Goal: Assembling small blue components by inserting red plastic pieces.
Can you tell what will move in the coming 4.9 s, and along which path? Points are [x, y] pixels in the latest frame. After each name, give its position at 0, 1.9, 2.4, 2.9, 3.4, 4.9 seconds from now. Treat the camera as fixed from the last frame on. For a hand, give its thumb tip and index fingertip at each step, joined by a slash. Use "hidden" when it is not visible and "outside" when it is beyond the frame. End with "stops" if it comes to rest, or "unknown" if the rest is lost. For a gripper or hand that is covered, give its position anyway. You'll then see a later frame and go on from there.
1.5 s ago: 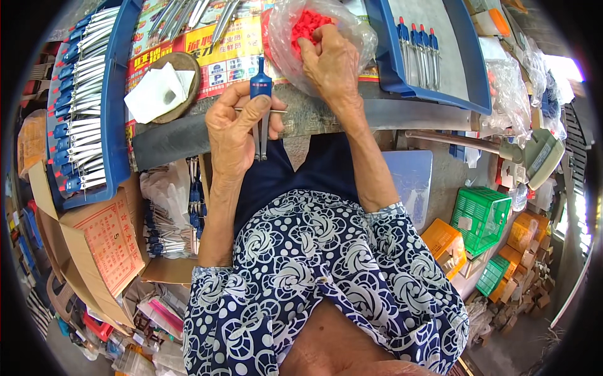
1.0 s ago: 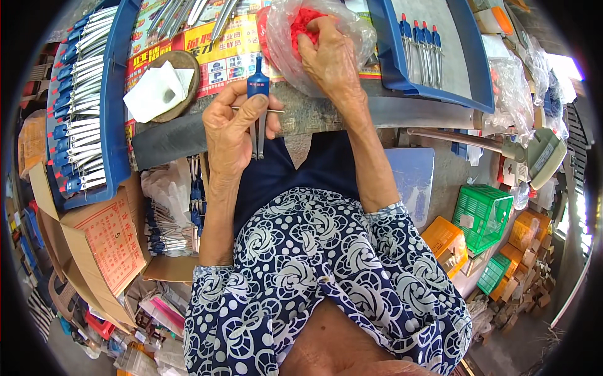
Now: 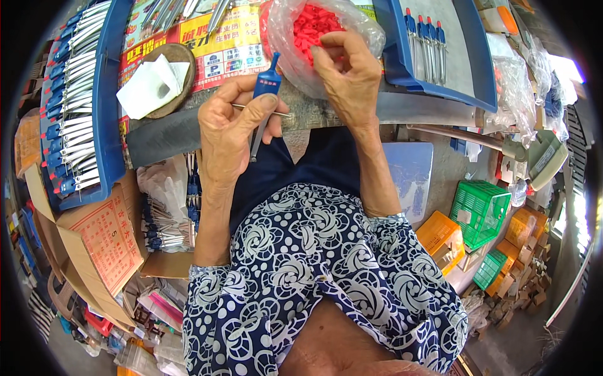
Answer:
blue-headed metal drawing compass: [265, 100] [291, 102] [302, 118] [305, 123] [304, 124] [303, 132]
small red plastic cap: [318, 44] [310, 72] [331, 68] [330, 75] [330, 76] [327, 97]
left hand: [271, 97]/[272, 82] [292, 90]/[306, 83] [300, 106]/[312, 97] [304, 110]/[316, 104] [307, 111]/[316, 106] [310, 124]/[313, 122]
right hand: [314, 49]/[323, 39] [314, 83]/[313, 67] [346, 67]/[329, 58] [345, 73]/[324, 65] [344, 73]/[326, 66] [339, 93]/[325, 84]

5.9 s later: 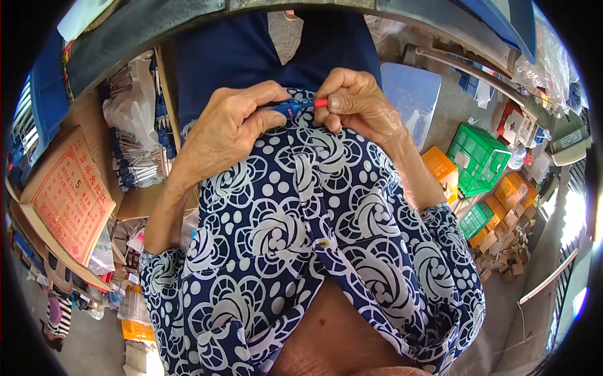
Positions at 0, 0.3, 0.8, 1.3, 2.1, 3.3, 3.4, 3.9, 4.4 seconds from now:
blue-headed metal drawing compass: [275, 112] [277, 116] [281, 117] [282, 112] [283, 115] [283, 111] [283, 111] [286, 115] [278, 100]
small red plastic cap: [321, 102] [321, 109] [318, 112] [314, 107] [317, 108] [315, 102] [314, 103] [314, 109] [310, 86]
left hand: [281, 116]/[287, 103] [284, 119]/[291, 106] [287, 120]/[292, 108] [287, 117]/[289, 109] [289, 120]/[286, 115] [289, 117]/[285, 112] [288, 119]/[287, 111] [291, 123]/[290, 113] [291, 107]/[291, 102]
right hand: [330, 97]/[322, 95] [329, 104]/[323, 103] [322, 107]/[319, 105] [317, 107]/[308, 103] [316, 114]/[312, 110] [324, 106]/[320, 99] [323, 106]/[320, 99] [321, 111]/[316, 106] [320, 105]/[310, 92]

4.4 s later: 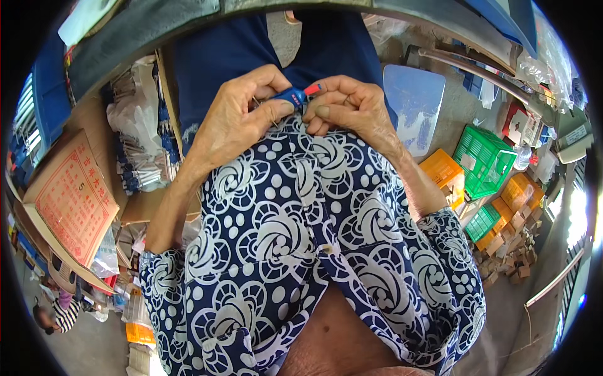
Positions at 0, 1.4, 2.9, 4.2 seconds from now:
blue-headed metal drawing compass: [281, 103] outside hidden hidden
right hand: [320, 106]/[309, 93] outside [511, 1]/[508, 7] outside

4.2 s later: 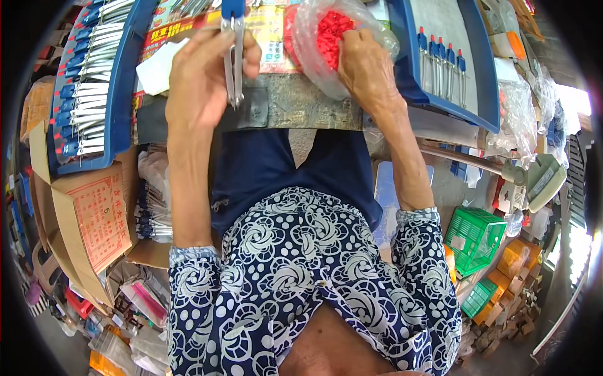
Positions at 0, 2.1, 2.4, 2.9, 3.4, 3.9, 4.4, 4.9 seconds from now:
blue-headed metal drawing compass: [233, 39] [139, 78] [188, 96] [309, 107] [313, 112] [313, 114] [310, 117] [308, 120]
small red plastic cap: hidden hidden [355, 53] [353, 71] [351, 76] [351, 79] [346, 83] [343, 87]
left hand: [224, 30]/[239, 24] [133, 78]/[148, 59] [186, 115]/[187, 78] [310, 113]/[315, 101] [313, 115]/[318, 110] [313, 117]/[318, 113] [313, 122]/[316, 117] [311, 125]/[314, 122]
right hand: [341, 44]/[346, 40] [341, 44]/[345, 38] [366, 52]/[355, 40] [369, 68]/[354, 62] [368, 73]/[352, 64] [365, 76]/[351, 67] [359, 79]/[348, 70] [351, 84]/[345, 74]

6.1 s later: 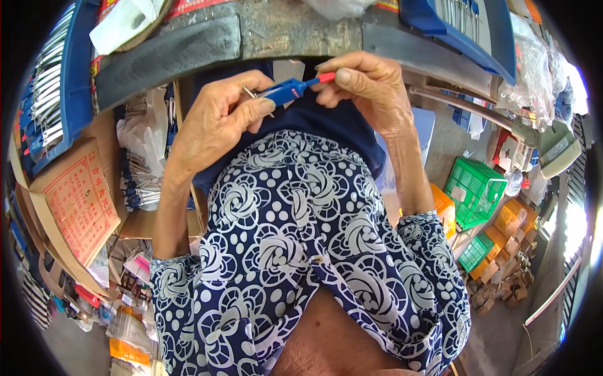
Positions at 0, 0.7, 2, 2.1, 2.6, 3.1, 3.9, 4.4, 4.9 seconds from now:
blue-headed metal drawing compass: [271, 97] [268, 147] [275, 149] [275, 150] [277, 153] [279, 151] [277, 147] [280, 151] [272, 141]
small red plastic cap: [326, 77] [311, 143] [308, 144] [308, 144] [307, 148] [308, 145] [309, 140] [308, 145] [304, 130]
left hand: [273, 102]/[276, 102] [266, 153]/[266, 153] [273, 151]/[267, 155] [273, 152]/[268, 155] [278, 157]/[269, 160] [280, 155]/[270, 157] [276, 150]/[268, 153] [279, 153]/[275, 153] [273, 145]/[269, 148]
right hand: [342, 72]/[322, 67] [320, 138]/[309, 137] [314, 148]/[309, 139] [314, 149]/[309, 141] [310, 152]/[306, 146] [305, 151]/[301, 141] [316, 139]/[312, 136] [313, 143]/[310, 141] [319, 133]/[308, 127]

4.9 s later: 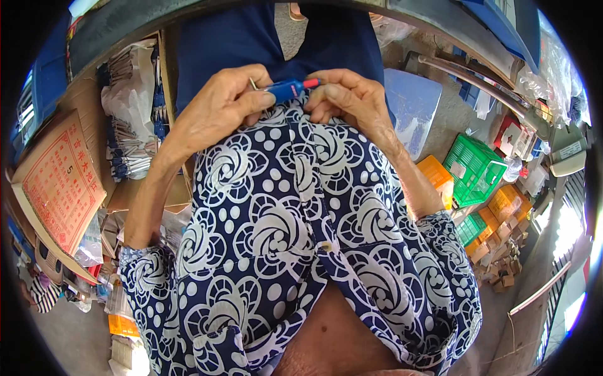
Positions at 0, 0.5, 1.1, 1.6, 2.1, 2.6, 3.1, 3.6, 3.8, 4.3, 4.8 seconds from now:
blue-headed metal drawing compass: [271, 95] [301, 42] outside hidden hidden hidden hidden hidden hidden hidden hidden
small red plastic cap: [310, 84] [348, 11] hidden hidden hidden hidden hidden hidden hidden hidden hidden
left hand: [272, 99]/[267, 103] [307, 44]/[314, 42] outside [424, 11]/outside [264, 5]/outside [315, 55]/[332, 33] [316, 68]/[336, 44] [318, 73]/[337, 49] [316, 75]/[333, 51] [283, 74]/[300, 49] [275, 85]/[288, 59]
right hand: [328, 87]/[314, 80] [328, 68]/[324, 44] [398, 22]/outside [519, 18]/[523, 20] [507, 25]/[511, 28] [519, 36]/[522, 41] [520, 37]/[522, 42] [521, 34]/[523, 38] [523, 34]/[524, 37] unknown

